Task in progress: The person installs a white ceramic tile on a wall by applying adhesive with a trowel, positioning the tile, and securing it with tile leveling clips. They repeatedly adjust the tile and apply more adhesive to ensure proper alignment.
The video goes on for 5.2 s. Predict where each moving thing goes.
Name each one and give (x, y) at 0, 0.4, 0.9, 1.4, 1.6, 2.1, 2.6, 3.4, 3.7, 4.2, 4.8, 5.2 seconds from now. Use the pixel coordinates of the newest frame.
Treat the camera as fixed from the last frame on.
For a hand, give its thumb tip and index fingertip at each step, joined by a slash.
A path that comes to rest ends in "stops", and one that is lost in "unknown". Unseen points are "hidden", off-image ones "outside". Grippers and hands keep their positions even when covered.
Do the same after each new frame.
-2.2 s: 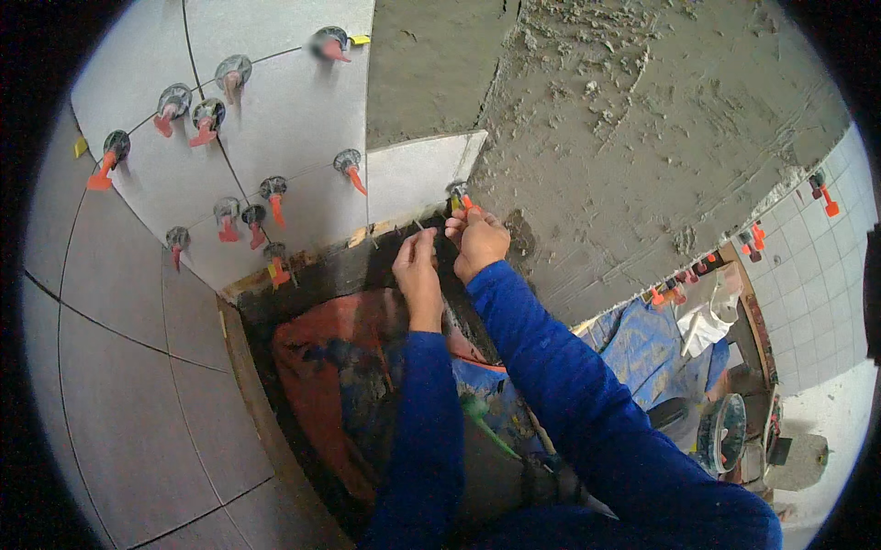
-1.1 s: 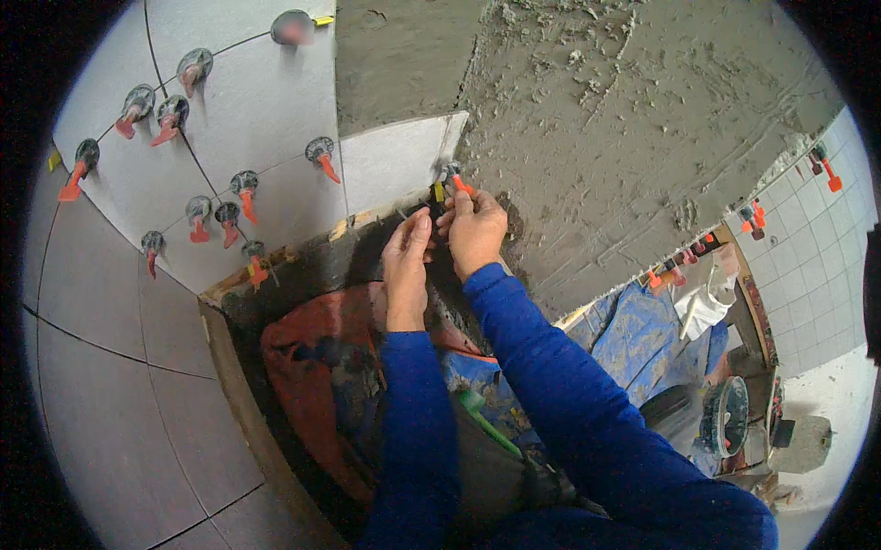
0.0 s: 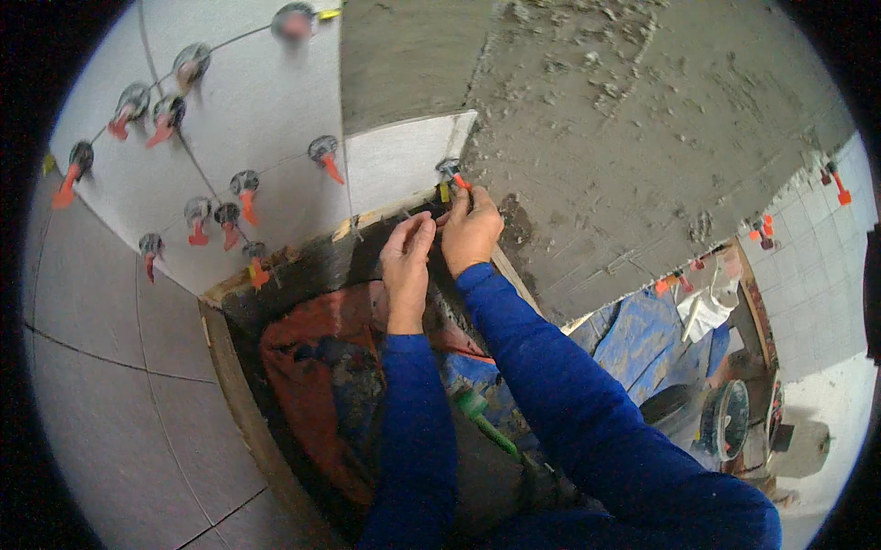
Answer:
orange-handled tile leveling clip: (454, 173) (455, 183) (443, 173) (441, 172) (439, 168) (438, 183) (430, 182) (428, 185) (418, 185) (423, 185) stops
left hand: (427, 222)/(427, 216) (469, 118)/(451, 114) (449, 112)/(430, 110) (450, 112)/(432, 110) (449, 112)/(431, 111) (452, 112)/(433, 108) (451, 111)/(427, 109) (434, 180)/(415, 193) (416, 174)/(418, 191) (420, 189)/(411, 190) (420, 187)/(396, 191) (421, 179)/(396, 185)
right hand: (462, 187)/(461, 191) (460, 189)/(459, 191) (446, 196)/(449, 194) (443, 194)/(447, 187) (445, 193)/(446, 184) (444, 199)/(442, 196) (433, 190)/(423, 188) (431, 195)/(420, 195) (423, 191)/(413, 195) (436, 189)/(418, 201) (436, 190)/(428, 198) (436, 190)/(432, 190)

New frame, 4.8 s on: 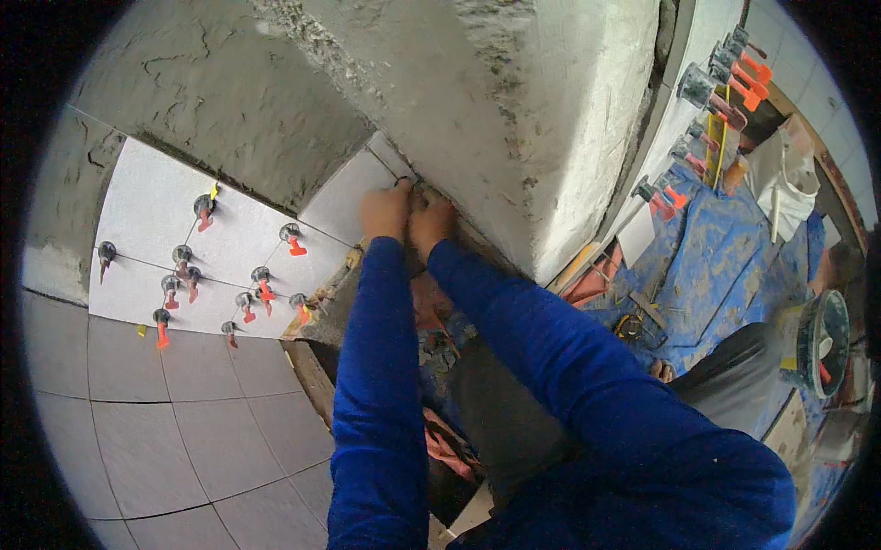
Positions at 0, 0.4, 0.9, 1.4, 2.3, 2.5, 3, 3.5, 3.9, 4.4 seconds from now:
left hand: (410, 185)/(397, 196) (405, 180)/(389, 193) (396, 181)/(408, 188) (401, 177)/(413, 178) (407, 180)/(396, 187) (401, 180)/(404, 188) (397, 183)/(414, 187) stops

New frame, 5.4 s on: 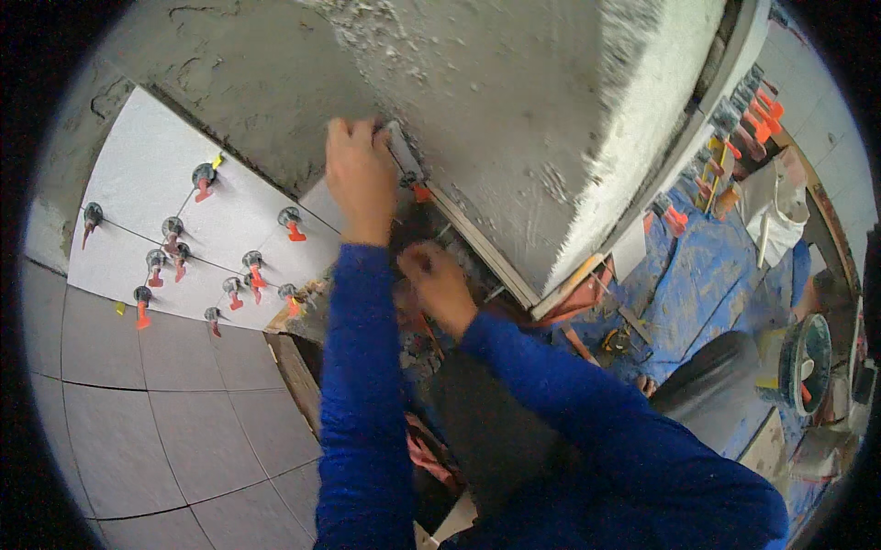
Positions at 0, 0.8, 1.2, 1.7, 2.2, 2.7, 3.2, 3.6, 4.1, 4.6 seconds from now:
orange-handled tile leveling clip: hidden hidden hidden hidden hidden (415, 332) (408, 155) (404, 153) (399, 151) (396, 149)
left hand: (386, 137)/(373, 130) (369, 131)/(367, 135) (371, 126)/(369, 129) (424, 269)/(421, 266) (431, 349)/(417, 344) (396, 340)/(402, 322) (434, 286)/(449, 277) (430, 288)/(442, 280) (365, 180)/(358, 176) (381, 132)/(374, 132)
right hand: (404, 259)/(409, 252) (550, 375)/(549, 376) (555, 369)/(554, 369) (579, 365)/(577, 365) (546, 377)/(547, 371) (429, 331)/(429, 322) (414, 167)/(420, 167) (414, 171)/(415, 160) (409, 173)/(409, 159) (406, 174)/(402, 158)

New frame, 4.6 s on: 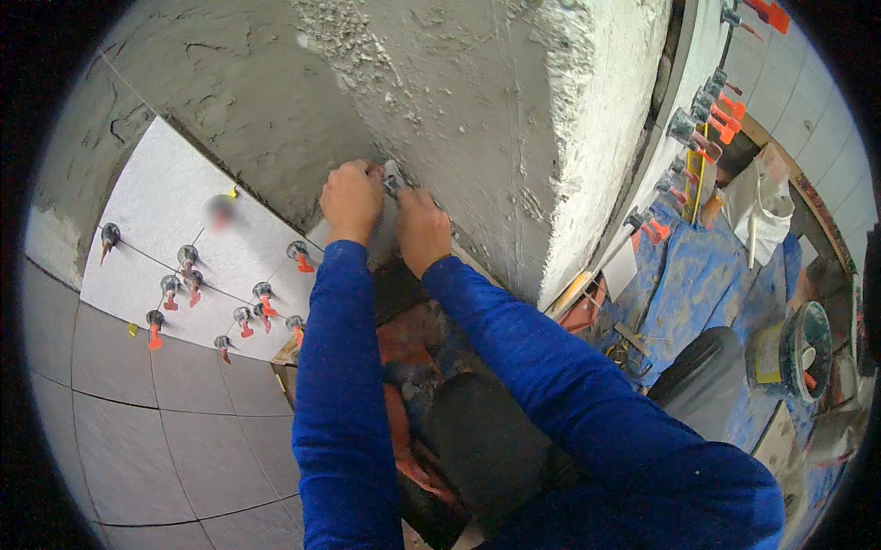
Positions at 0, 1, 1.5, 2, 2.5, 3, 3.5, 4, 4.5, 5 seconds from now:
left hand: (378, 170)/(372, 171) (373, 172)/(368, 171) (372, 190)/(367, 203) (378, 180)/(386, 193) (379, 188)/(393, 191) (369, 190)/(388, 193) (388, 188)/(399, 186) (391, 178)/(402, 182) (393, 180)/(399, 193) (390, 190)/(386, 191)
right hand: (403, 209)/(400, 195) (390, 192)/(382, 201) (392, 193)/(386, 200) (396, 195)/(390, 206) (393, 191)/(388, 201) (392, 190)/(390, 202) (401, 191)/(399, 203) (401, 190)/(407, 207) (397, 193)/(399, 207) (397, 195)/(400, 206)

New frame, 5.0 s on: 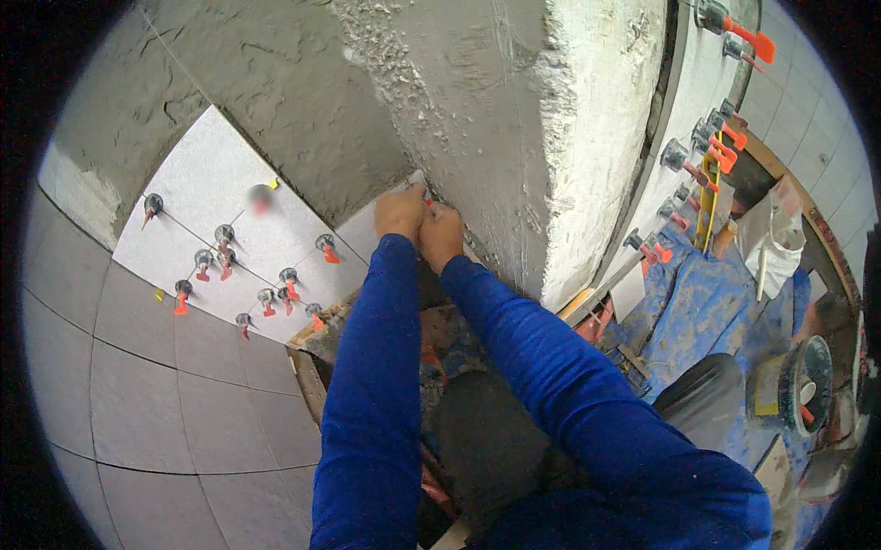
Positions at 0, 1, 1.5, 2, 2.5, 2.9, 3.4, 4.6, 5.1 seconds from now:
left hand: (416, 197)/(412, 197) (420, 190)/(406, 200) (438, 302)/(460, 300) (445, 289)/(450, 290) (411, 171)/(401, 165) (393, 170)/(386, 166) (399, 172)/(398, 161) (424, 209)/(406, 220) (410, 211)/(401, 222)
right hand: (422, 203)/(424, 213) (413, 206)/(418, 212) (561, 413)/(564, 415) (648, 387)/(648, 388) (674, 370)/(675, 370) (685, 368)/(684, 368) (687, 365)/(687, 366) (688, 359)/(687, 363) (681, 357)/(681, 361)

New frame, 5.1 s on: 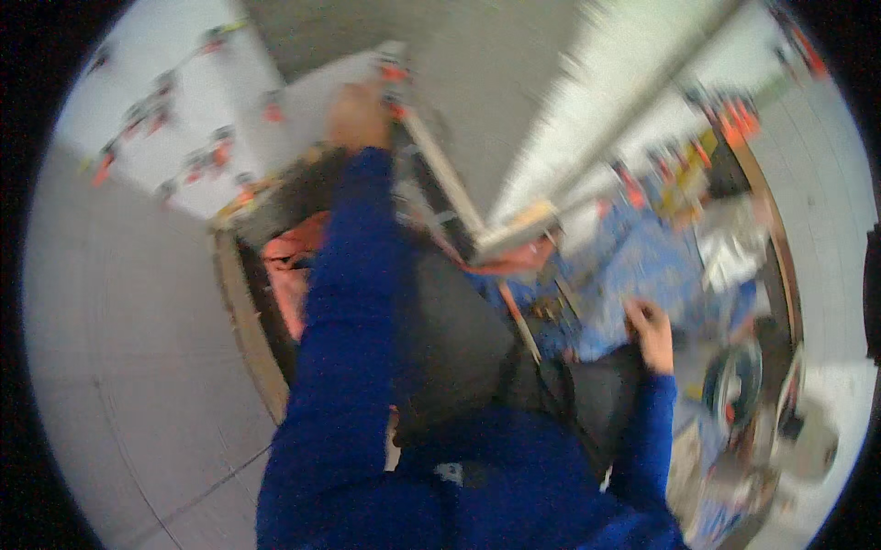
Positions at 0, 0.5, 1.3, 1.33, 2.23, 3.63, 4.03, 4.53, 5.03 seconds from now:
small square white tile: (578, 228) (578, 228) (578, 228) (578, 228) (604, 247) (379, 145) (388, 139) stops
left hand: (372, 87)/(359, 99) (350, 276)/(341, 288) (343, 339)/(340, 334) (344, 343)/(340, 334) (405, 352)/(402, 340) (361, 157)/(368, 153) (368, 150)/(377, 148) stops
right hand: (627, 306)/(625, 310) (675, 286)/(667, 290) (579, 247)/(572, 248) (569, 240)/(562, 240) (591, 265)/(606, 264) (531, 48)/outside (581, 69)/(683, 51) (708, 196)/(728, 192) (655, 114)/(742, 123)

